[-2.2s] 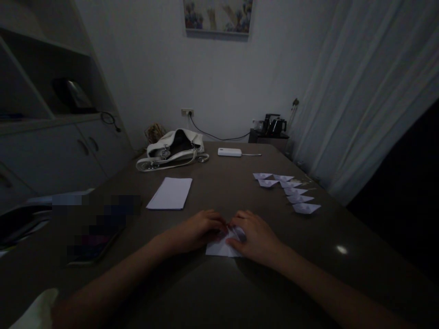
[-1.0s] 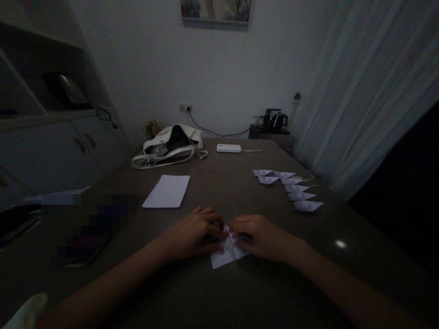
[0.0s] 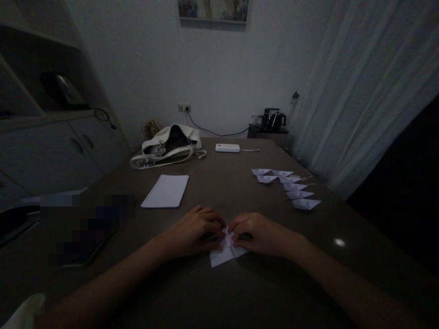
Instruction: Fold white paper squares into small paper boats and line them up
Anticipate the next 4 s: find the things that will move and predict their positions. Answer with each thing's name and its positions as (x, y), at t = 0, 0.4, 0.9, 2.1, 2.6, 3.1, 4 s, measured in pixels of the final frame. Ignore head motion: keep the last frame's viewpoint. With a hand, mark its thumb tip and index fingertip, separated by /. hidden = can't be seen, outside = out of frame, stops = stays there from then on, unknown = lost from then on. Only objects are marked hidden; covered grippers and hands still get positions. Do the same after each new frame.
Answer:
right hand: (237, 244)/(233, 246) (236, 246)/(234, 249) (236, 245)/(233, 247) (231, 229)/(235, 226) (254, 245)/(260, 242) (237, 233)/(239, 232) (228, 224)/(229, 224)

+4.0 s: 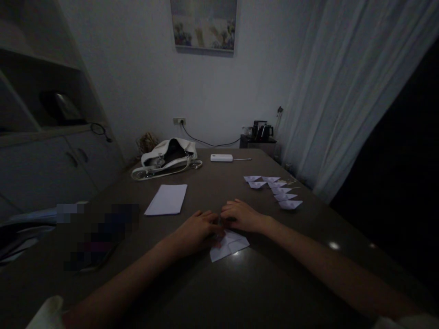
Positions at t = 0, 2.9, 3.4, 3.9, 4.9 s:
left hand: (219, 245)/(225, 237) (220, 252)/(223, 254) (221, 252)/(221, 253) (220, 254)/(222, 255) (216, 251)/(223, 252)

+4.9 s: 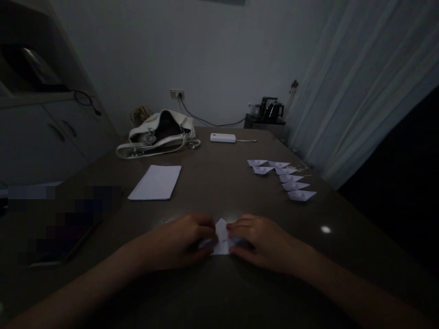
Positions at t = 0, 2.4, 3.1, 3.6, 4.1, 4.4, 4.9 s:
left hand: (208, 250)/(217, 250) (215, 254)/(215, 249) (214, 234)/(214, 240) (213, 233)/(211, 233) (211, 234)/(220, 241) (210, 233)/(219, 240) (203, 240)/(205, 246)

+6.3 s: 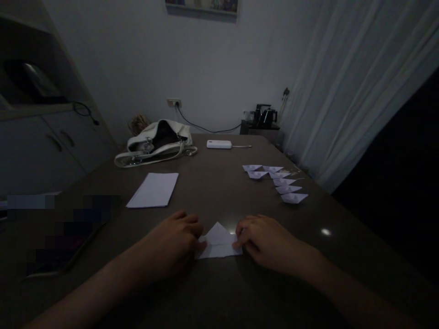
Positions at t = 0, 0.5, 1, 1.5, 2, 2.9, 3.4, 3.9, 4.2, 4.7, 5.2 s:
white folded paper sheet: (219, 242) (218, 243) (218, 242) (217, 241) (219, 241) (216, 235) (218, 227) (219, 227) (217, 234) (218, 232) (216, 228)
left hand: (202, 245)/(199, 253) (186, 245)/(190, 258) (189, 245)/(190, 255) (213, 242)/(203, 245) (202, 242)/(196, 238) (207, 237)/(207, 236) (207, 231)/(213, 222) (199, 229)/(206, 227) (200, 237)/(208, 236) (208, 233)/(210, 232) (204, 229)/(210, 230)
right hand: (248, 244)/(235, 251) (250, 237)/(239, 248) (240, 229)/(232, 231) (221, 242)/(219, 241) (241, 241)/(240, 235) (230, 228)/(226, 216) (228, 231)/(225, 214) (231, 227)/(228, 226) (228, 239)/(226, 238) (229, 234)/(226, 233) (227, 228)/(226, 229)

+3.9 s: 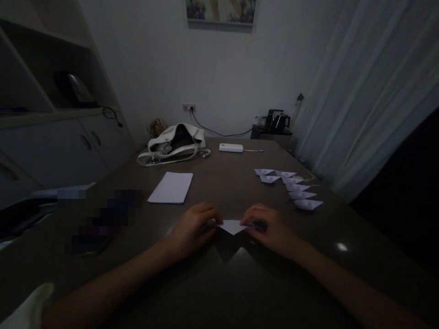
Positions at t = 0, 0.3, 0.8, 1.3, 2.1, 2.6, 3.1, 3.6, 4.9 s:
white folded paper sheet: (233, 226) (230, 233) (232, 230) (229, 226) (231, 225) (231, 225) (232, 227) (225, 245) (227, 252)
left hand: (214, 226)/(221, 225) (214, 234)/(221, 234) (222, 230)/(223, 230) (218, 227)/(224, 228) (222, 223)/(224, 223) (226, 221)/(227, 225) (230, 226)/(228, 237) (234, 230)/(230, 249) (238, 238)/(222, 259)
right hand: (244, 227)/(241, 226) (241, 239)/(239, 238) (242, 234)/(239, 233) (240, 228)/(239, 229) (236, 228)/(234, 220) (236, 224)/(236, 224) (239, 217)/(235, 218) (236, 223)/(232, 229) (232, 231)/(231, 236)

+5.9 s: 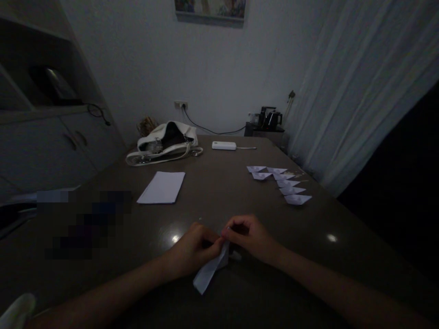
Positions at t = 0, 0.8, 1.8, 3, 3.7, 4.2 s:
white folded paper sheet: (215, 262) (220, 251) (229, 226) (229, 223) (225, 227) (224, 233)
left hand: (226, 242)/(209, 258) (228, 240)/(216, 261) (223, 228)/(222, 246) (221, 224)/(217, 242) (218, 225)/(214, 242) (219, 225)/(213, 236)
right hand: (221, 233)/(224, 240) (225, 229)/(226, 233) (231, 215)/(236, 222) (234, 211)/(236, 218) (235, 211)/(234, 223) (232, 220)/(231, 225)

